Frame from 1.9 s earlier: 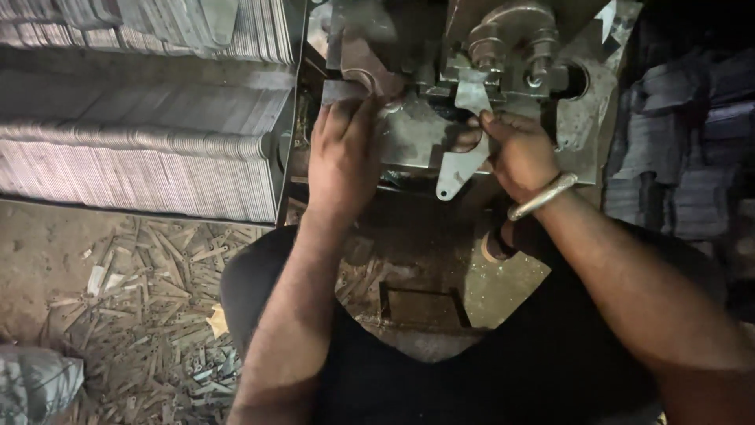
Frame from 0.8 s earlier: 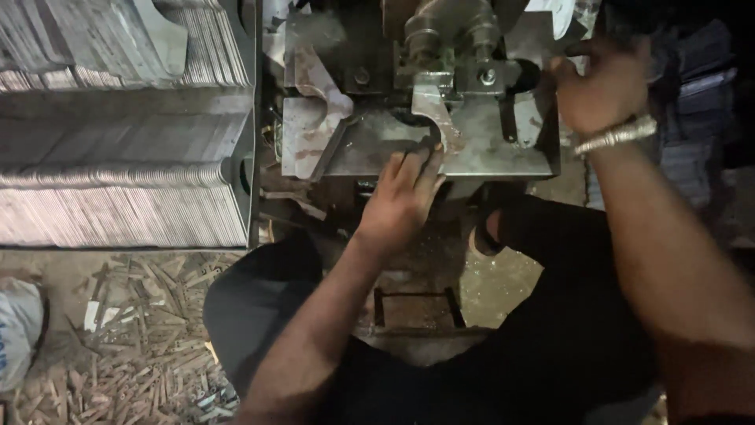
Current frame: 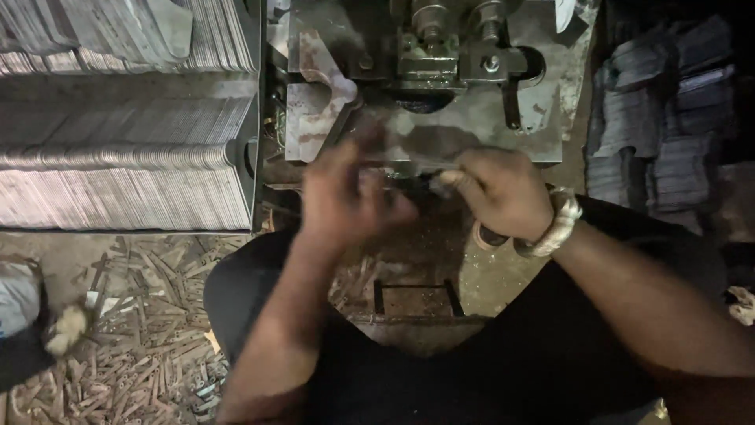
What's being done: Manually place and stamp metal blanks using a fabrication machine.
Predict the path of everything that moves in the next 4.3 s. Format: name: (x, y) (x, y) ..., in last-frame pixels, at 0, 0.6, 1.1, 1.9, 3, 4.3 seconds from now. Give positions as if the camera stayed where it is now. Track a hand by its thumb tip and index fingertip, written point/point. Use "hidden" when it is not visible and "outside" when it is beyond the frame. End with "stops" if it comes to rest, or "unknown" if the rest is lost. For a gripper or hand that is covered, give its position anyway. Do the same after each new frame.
notched V-shaped metal blank: (431, 159) (442, 138) (439, 136) (545, 90) (545, 90) hidden
notched V-shaped metal blank: (340, 90) (340, 90) (372, 114) (452, 123) (448, 141) (548, 92)
notched V-shaped metal blank: hidden hidden (339, 94) (339, 94) (339, 94) (454, 121)
left hand: (405, 187)/(392, 151) (337, 133)/(328, 108) (353, 151)/(354, 119) (448, 174)/(446, 138) (348, 137)/(330, 109) (451, 172)/(446, 143)
right hand: (448, 180)/(450, 172) (447, 108)/(438, 120) (455, 118)/(442, 121) (589, 57)/(592, 37) (455, 110)/(445, 124) (562, 62)/(569, 53)

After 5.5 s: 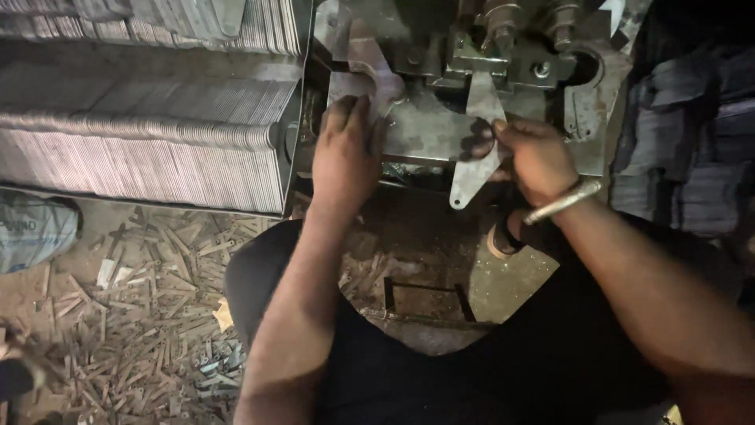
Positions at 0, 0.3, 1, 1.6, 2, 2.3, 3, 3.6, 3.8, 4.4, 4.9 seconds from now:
notched V-shaped metal blank: (488, 142) (482, 136) (514, 143) (591, 84) (595, 79) (595, 79) (595, 79) (595, 79) hidden hidden hidden
notched V-shaped metal blank: (385, 87) (385, 87) (479, 127) (488, 113) (482, 105) (459, 142) (480, 132) (508, 139) (591, 109) (608, 79) (608, 79)
notched V-shaped metal blank: hidden hidden (380, 83) (380, 83) (380, 83) (380, 83) (380, 83) (453, 126) (493, 115) (496, 115) (471, 145)
left hand: (380, 125)/(361, 99) (374, 124)/(365, 94) (453, 172)/(455, 150) (478, 171)/(478, 133) (475, 167)/(476, 131) (464, 190)/(455, 142) (370, 130)/(362, 90) (423, 163)/(431, 137) (474, 165)/(481, 133) (481, 167)/(484, 126) (466, 186)/(461, 136)
right hand: (497, 122)/(481, 132) (491, 107)/(478, 113) (523, 136)/(515, 134) (602, 55)/(614, 49) (497, 159)/(481, 116) (482, 171)/(475, 152) (488, 107)/(474, 119) (509, 128)/(503, 138) (591, 102)/(589, 108) (623, 50)/(636, 39) (479, 168)/(479, 148)

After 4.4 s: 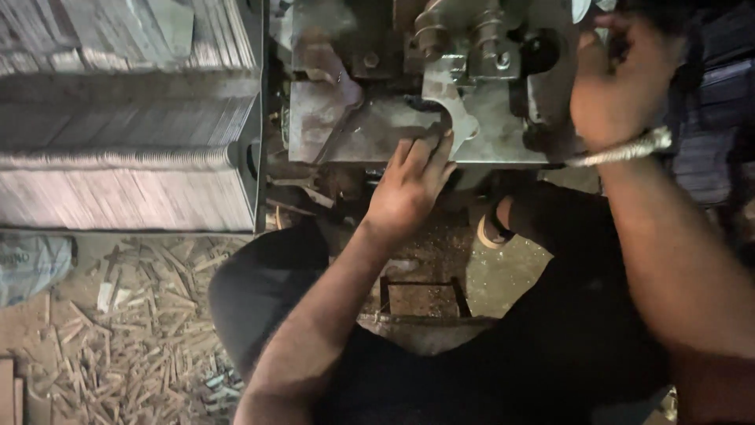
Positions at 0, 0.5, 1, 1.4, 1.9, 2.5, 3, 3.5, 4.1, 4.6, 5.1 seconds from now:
notched V-shaped metal blank: (458, 120) (430, 156) (448, 130) (453, 134) (547, 117) (562, 74) (562, 74) (562, 74) (562, 74) hidden hidden
notched V-shaped metal blank: (347, 92) (347, 92) (347, 92) (346, 93) (459, 115) (452, 116) (445, 121) (449, 137) (444, 135) (566, 109) (569, 71)
notched V-shaped metal blank: hidden hidden hidden hidden (342, 94) (342, 94) (342, 94) (342, 94) (357, 101) (462, 120) (461, 119)
left hand: (452, 172)/(450, 131) (434, 195)/(423, 145) (334, 134)/(321, 105) (343, 134)/(340, 98) (446, 171)/(452, 140) (450, 170)/(447, 133) (447, 182)/(442, 158) (342, 130)/(323, 106) (358, 151)/(355, 120) (457, 166)/(452, 134) (456, 169)/(452, 132)
right hand: (586, 39)/(599, 26) (448, 174)/(446, 153) (452, 102)/(442, 113) (461, 106)/(446, 114) (561, 106)/(559, 105) (602, 51)/(610, 34) (451, 162)/(439, 130) (456, 103)/(447, 114) (453, 104)/(448, 110) (583, 88)/(585, 86) (616, 34)/(631, 25)

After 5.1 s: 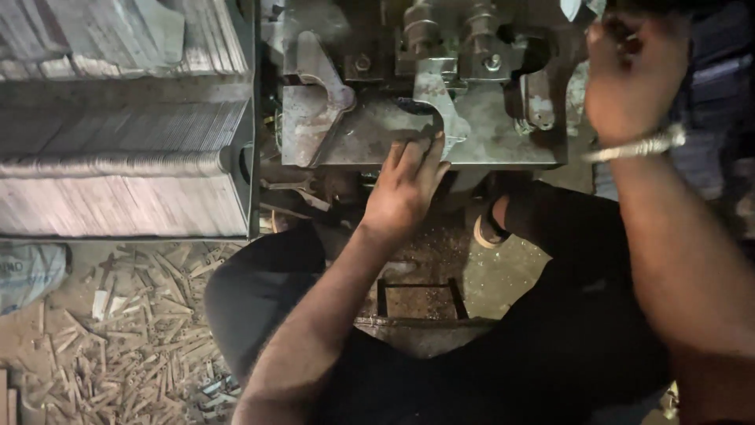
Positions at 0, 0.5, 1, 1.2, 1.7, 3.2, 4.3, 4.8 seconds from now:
notched V-shaped metal blank: (449, 120) (439, 115) (445, 133) (439, 130) (439, 134) (549, 74) (549, 74) hidden
notched V-shaped metal blank: (337, 97) (337, 97) (337, 97) (337, 97) (380, 121) (421, 145) (437, 140) (557, 94)
notched V-shaped metal blank: hidden hidden hidden hidden (328, 100) (328, 100) (369, 109) (448, 122)
left hand: (446, 170)/(440, 133) (436, 172)/(434, 144) (334, 133)/(317, 103) (334, 130)/(317, 105) (371, 161)/(375, 140) (429, 192)/(415, 146) (360, 159)/(362, 123) (444, 170)/(443, 139)
right hand: (597, 34)/(611, 25) (443, 157)/(427, 128) (449, 104)/(440, 117) (445, 99)/(436, 112) (447, 110)/(438, 118) (440, 173)/(427, 147) (451, 108)/(443, 116) (572, 74)/(572, 72)

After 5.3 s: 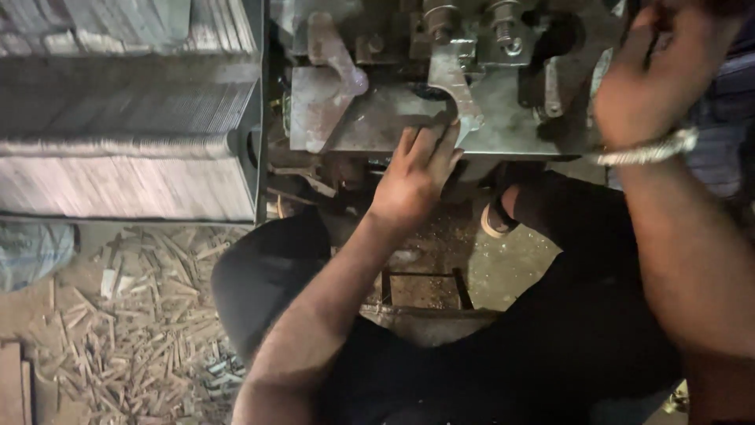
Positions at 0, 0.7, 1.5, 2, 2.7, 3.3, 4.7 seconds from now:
notched V-shaped metal blank: (464, 106) (434, 137) (444, 163) (464, 126) (469, 141) (602, 67) (600, 58)
notched V-shaped metal blank: (352, 80) (352, 80) (352, 80) (352, 80) (436, 123) (477, 109) (467, 127)
left hand: (450, 165)/(459, 138) (377, 143)/(381, 102) (343, 130)/(340, 93) (344, 127)/(341, 95) (414, 176)/(419, 152) (461, 165)/(467, 121) (355, 125)/(343, 94)
right hand: (653, 38)/(648, 23) (456, 165)/(462, 163) (448, 153)/(437, 168) (471, 94)/(458, 104) (475, 115)/(473, 126) (631, 22)/(637, 18) (474, 94)/(460, 107)

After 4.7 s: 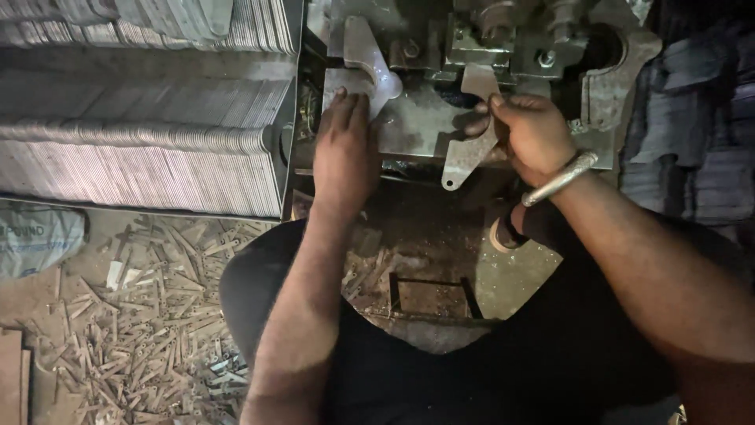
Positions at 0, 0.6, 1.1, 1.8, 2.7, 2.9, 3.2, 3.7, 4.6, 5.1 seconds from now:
notched V-shaped metal blank: (485, 130) (494, 146) (611, 74) (613, 65) (613, 65) (613, 65) (613, 65) hidden hidden hidden
notched V-shaped metal blank: (383, 84) (467, 122) (489, 118) (476, 104) (475, 128) (475, 127) (489, 139) (616, 60) hidden hidden
stack of punched metal blanks: hidden hidden hidden hidden hidden hidden hidden (600, 72) (551, 42) (550, 52)
left hand: (374, 125)/(363, 94) (436, 170)/(445, 150) (480, 168)/(480, 130) (470, 170)/(471, 147) (363, 125)/(347, 98) (364, 126)/(347, 98) (377, 123)/(365, 90) (497, 179)/(506, 160) (556, 99)/(580, 31) (592, 45)/(587, 18)
right hand: (492, 98)/(477, 111) (508, 127)/(499, 134) (631, 44)/(637, 40) (482, 165)/(469, 118) (480, 94)/(470, 107) (482, 93)/(471, 106) (501, 115)/(494, 121) (645, 14)/(672, 5) (602, 22)/(573, 52) (604, 13)/(570, 31)

